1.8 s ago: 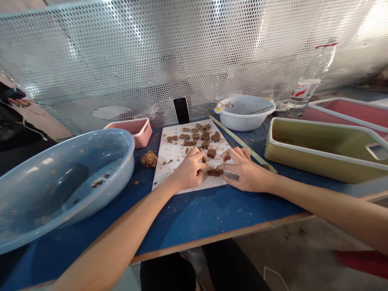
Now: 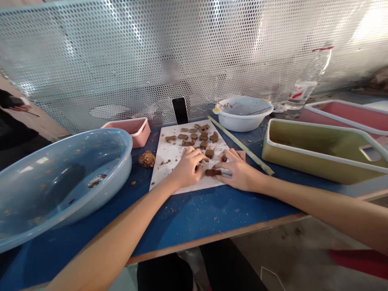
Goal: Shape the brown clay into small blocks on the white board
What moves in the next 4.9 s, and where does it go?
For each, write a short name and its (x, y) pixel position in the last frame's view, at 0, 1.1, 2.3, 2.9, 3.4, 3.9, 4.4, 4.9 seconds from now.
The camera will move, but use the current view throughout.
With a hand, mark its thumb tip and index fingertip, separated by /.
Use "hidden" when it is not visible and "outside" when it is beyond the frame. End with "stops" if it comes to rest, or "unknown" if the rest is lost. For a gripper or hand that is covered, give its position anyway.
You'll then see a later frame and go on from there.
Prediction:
left hand: (200, 166)/(208, 164) (193, 157)/(202, 155) stops
right hand: (214, 175)/(213, 171) (205, 175)/(203, 169) (211, 176)/(211, 169) (215, 177)/(214, 169) (216, 179)/(221, 171) (209, 176)/(213, 170) (208, 176)/(212, 169) (206, 174)/(211, 169)

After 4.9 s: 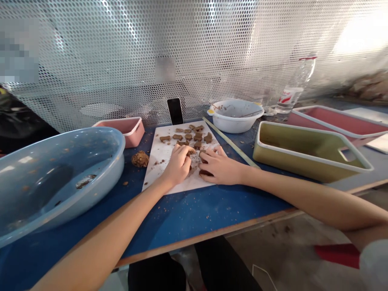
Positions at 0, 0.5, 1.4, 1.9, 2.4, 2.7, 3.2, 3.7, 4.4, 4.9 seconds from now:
right hand: (200, 175)/(204, 169) (211, 179)/(201, 167) (208, 178)/(206, 167) (209, 177)/(208, 167) (208, 175)/(209, 167) (205, 177)/(206, 169) (206, 175)/(207, 167) (209, 173)/(204, 167) (204, 175)/(204, 173) (207, 173)/(208, 171)

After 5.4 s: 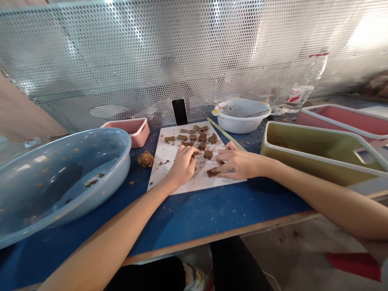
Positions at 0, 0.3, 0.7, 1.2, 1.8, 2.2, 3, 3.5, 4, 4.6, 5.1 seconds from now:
left hand: (192, 158)/(199, 156) (191, 158)/(199, 157) (191, 158)/(199, 157) (191, 158)/(199, 157) (216, 177)/(208, 172) (214, 174)/(210, 174) (196, 163)/(206, 160) (194, 164)/(205, 159) (190, 166)/(202, 158) (192, 165)/(202, 158) (192, 164)/(202, 158)
right hand: (217, 175)/(212, 174) (217, 175)/(211, 172) (218, 179)/(210, 176) (220, 174)/(214, 174) (214, 171)/(217, 169) (216, 170)/(216, 169) (219, 172)/(216, 173) (220, 172)/(218, 173) (219, 174)/(213, 175) (215, 180)/(208, 175) (211, 175)/(205, 168)

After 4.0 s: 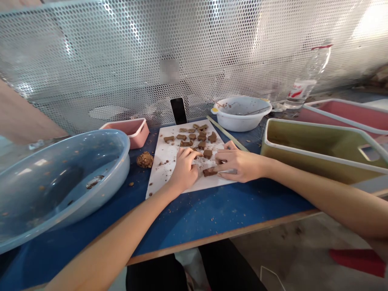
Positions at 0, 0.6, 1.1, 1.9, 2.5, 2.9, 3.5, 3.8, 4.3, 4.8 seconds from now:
right hand: (218, 174)/(213, 175) (215, 180)/(208, 174) (211, 175)/(204, 168) (206, 172)/(207, 172) (210, 177)/(205, 172) (211, 173)/(206, 169) (212, 173)/(204, 168) (213, 175)/(205, 170) (268, 127)/(266, 127) unknown

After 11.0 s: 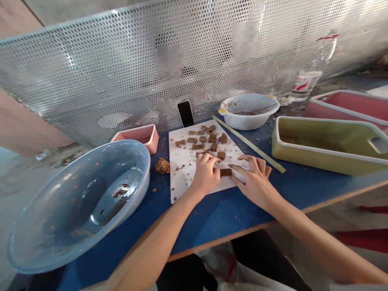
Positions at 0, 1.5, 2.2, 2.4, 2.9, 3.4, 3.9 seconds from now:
squarish brown clay piece: (221, 155) (219, 159) (217, 164) stops
left hand: (213, 168)/(221, 163) (209, 165)/(212, 159) (216, 166)/(214, 170) (217, 166)/(214, 170) (221, 166)/(216, 168) (210, 165)/(213, 161) (221, 163)/(217, 165)
right hand: (233, 174)/(230, 168) (214, 164)/(217, 163) (216, 166)/(222, 169) (217, 167)/(223, 170) (220, 161)/(230, 168) (219, 157)/(217, 159) (218, 164)/(219, 163)

